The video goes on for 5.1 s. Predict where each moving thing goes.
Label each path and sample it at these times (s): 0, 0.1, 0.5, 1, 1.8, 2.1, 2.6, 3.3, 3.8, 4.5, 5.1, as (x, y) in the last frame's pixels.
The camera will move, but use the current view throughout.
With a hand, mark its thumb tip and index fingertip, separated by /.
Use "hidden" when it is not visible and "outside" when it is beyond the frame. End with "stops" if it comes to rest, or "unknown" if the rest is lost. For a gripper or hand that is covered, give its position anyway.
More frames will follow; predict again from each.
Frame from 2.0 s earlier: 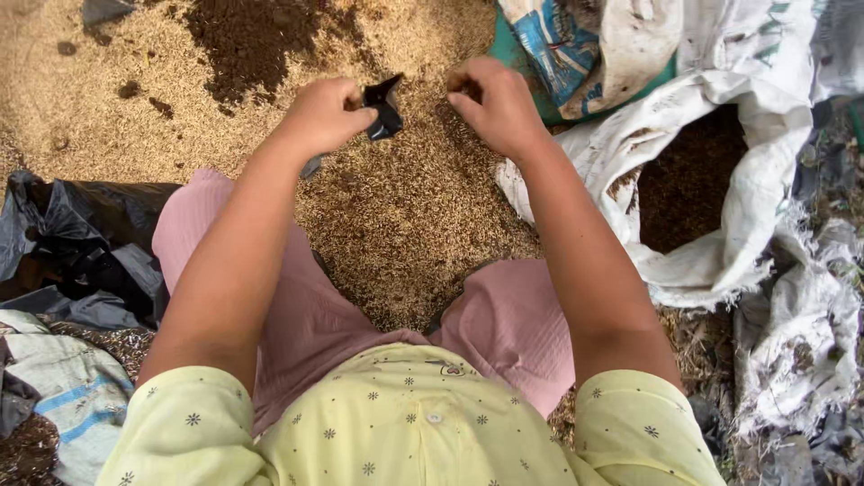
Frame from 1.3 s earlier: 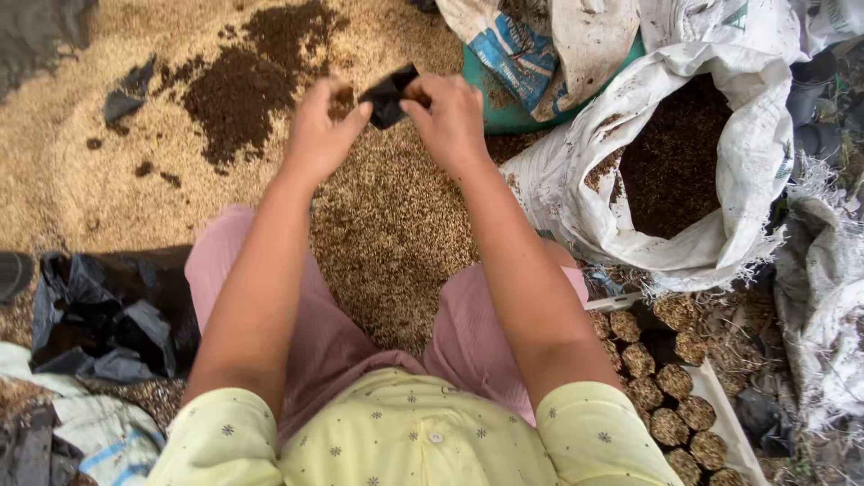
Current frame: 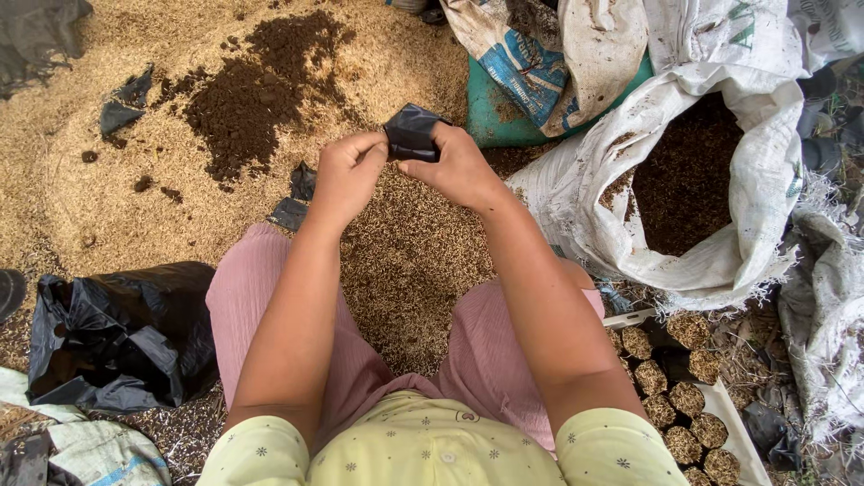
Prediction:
small black plastic seedling bag: (412, 134) (412, 134) (402, 146) (421, 135) (406, 144) (375, 173) (358, 233) (353, 211) (349, 196) (352, 177) (351, 180)
left hand: (382, 147)/(390, 142) (380, 144)/(389, 141) (365, 143)/(373, 121) (376, 134)/(384, 124) (372, 153)/(374, 136) (372, 148)/(358, 154) (354, 166)/(345, 167) (359, 266)/(360, 240) (332, 198)/(326, 194) (341, 178)/(334, 170) (339, 179)/(331, 175)
right hand: (400, 167)/(398, 138) (399, 167)/(397, 139) (386, 202)/(393, 177) (445, 124)/(422, 135) (406, 176)/(405, 152) (389, 185)/(375, 177) (402, 172)/(405, 170) (422, 210)/(423, 207) (379, 271)/(373, 240) (364, 251)/(352, 244) (369, 264)/(371, 241)

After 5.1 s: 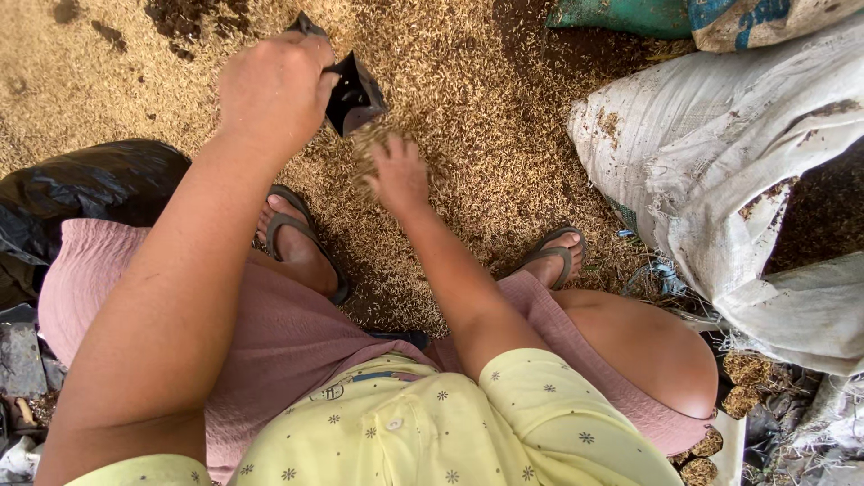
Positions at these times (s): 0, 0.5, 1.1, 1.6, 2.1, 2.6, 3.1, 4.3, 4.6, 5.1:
small black plastic seedling bag: (352, 96) (405, 143) (411, 135) (412, 135) (415, 135) (416, 133) (414, 135) (419, 124) (411, 126) (419, 131)
left hand: (331, 77)/(317, 66) (390, 134)/(382, 128) (397, 128)/(399, 139) (383, 133)/(393, 132) (386, 122)/(391, 124) (397, 128)/(408, 128) (389, 133)/(401, 116) (414, 114)/(419, 112) (404, 114)/(401, 103) (408, 138)/(409, 132)
right hand: (375, 179)/(381, 143) (464, 113)/(476, 111) (454, 112)/(445, 111) (443, 110)/(427, 116) (409, 148)/(400, 152) (479, 151)/(511, 145) (423, 114)/(418, 110) (423, 140)/(421, 142) (533, 134)/(538, 127) (508, 125)/(508, 117)

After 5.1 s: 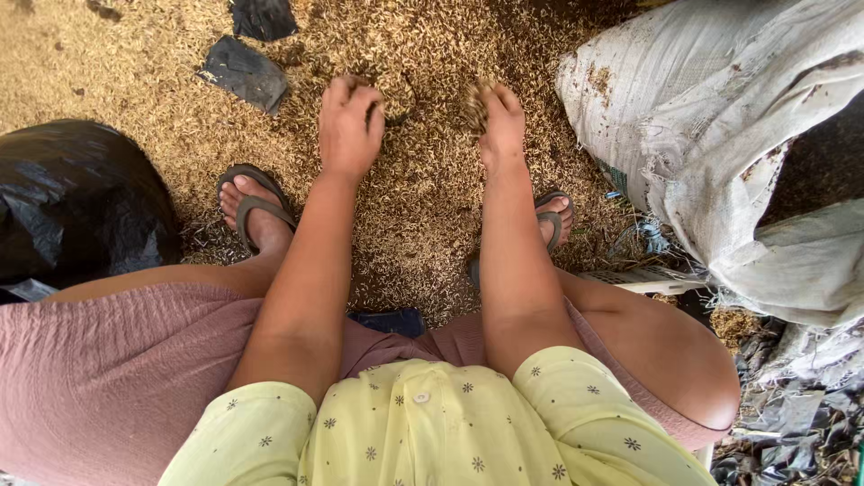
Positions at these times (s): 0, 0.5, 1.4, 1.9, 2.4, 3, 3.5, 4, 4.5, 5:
left hand: (379, 109)/(379, 102) (361, 116)/(376, 109) (375, 101)/(360, 99) (368, 111)/(366, 91) (368, 96)/(364, 89) (376, 104)/(380, 93) (372, 98)/(377, 70) (382, 91)/(385, 95) (366, 86)/(365, 87) (384, 94)/(384, 98)
right hand: (486, 88)/(486, 78) (431, 81)/(426, 76) (441, 92)/(441, 96) (405, 104)/(394, 106) (382, 104)/(397, 96) (397, 119)/(404, 103) (392, 117)/(418, 93) (394, 116)/(390, 107) (392, 113)/(408, 87) (391, 114)/(394, 110)

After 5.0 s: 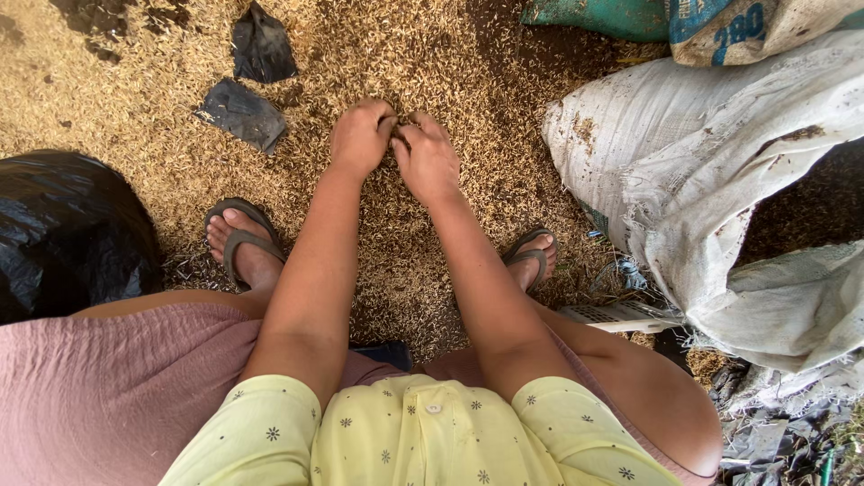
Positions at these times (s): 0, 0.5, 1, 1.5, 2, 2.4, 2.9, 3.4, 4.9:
left hand: (391, 121)/(391, 125) (389, 114)/(391, 122) (387, 129)/(387, 113) (386, 125)/(389, 116) (381, 129)/(377, 122) (377, 134)/(373, 129) (376, 135)/(371, 131) (375, 137)/(366, 146) (394, 121)/(393, 125)
right hand: (398, 141)/(400, 137) (437, 126)/(444, 120) (440, 143)/(440, 129) (413, 146)/(418, 127) (412, 142)/(419, 129) (431, 136)/(435, 130) (469, 89)/(459, 95) (513, 61)/(518, 46) (403, 141)/(401, 132)

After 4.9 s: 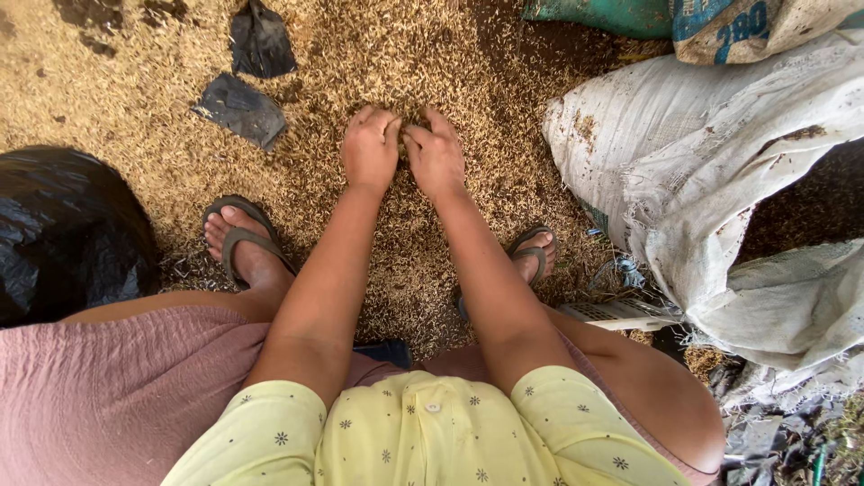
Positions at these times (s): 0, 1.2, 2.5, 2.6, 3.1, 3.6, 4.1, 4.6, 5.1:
small black plastic seedling bag: (402, 136) (407, 133) (405, 131) (407, 129) (405, 137) (402, 134) (403, 133) (540, 260) (659, 370)
left hand: (397, 121)/(396, 124) (387, 117)/(388, 118) (397, 132)/(386, 120) (396, 131)/(386, 124) (388, 146)/(375, 126) (391, 146)/(376, 123) (390, 107)/(384, 132) (401, 65)/outside (309, 97)/(289, 71)
right hand: (406, 140)/(404, 131) (454, 149)/(457, 122) (405, 153)/(423, 118) (407, 141)/(418, 117) (417, 143)/(418, 125) (405, 150)/(412, 120) (417, 116)/(418, 132) (738, 266)/(732, 264) (677, 382)/(674, 383)

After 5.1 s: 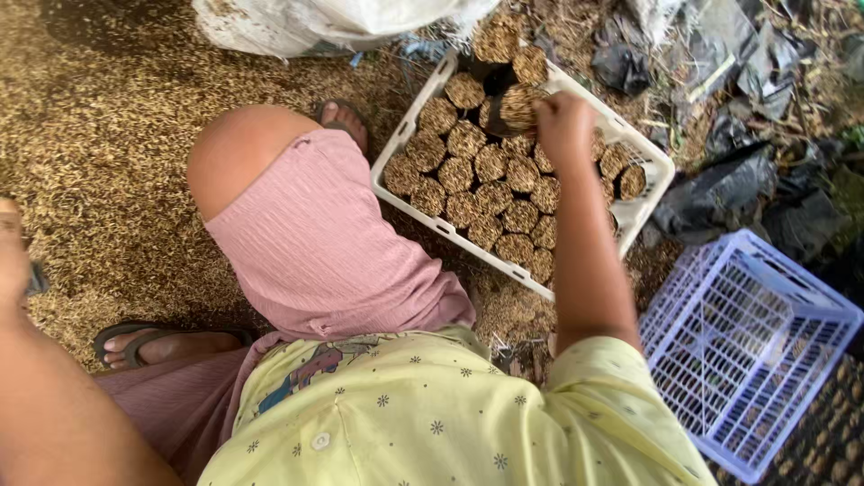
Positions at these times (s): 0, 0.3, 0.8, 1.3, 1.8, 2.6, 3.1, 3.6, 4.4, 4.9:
small black plastic seedling bag: (518, 111) (485, 91) hidden hidden hidden hidden hidden hidden hidden hidden
left hand: (26, 219)/(2, 217) (50, 230)/(3, 215) (102, 249)/(105, 259) (32, 267)/outside outside outside outside outside outside outside
right hand: (538, 103)/(542, 106) (498, 90)/(505, 99) (497, 12)/(500, 17) (52, 204)/(1, 168) (70, 179)/(26, 140) outside outside outside outside outside

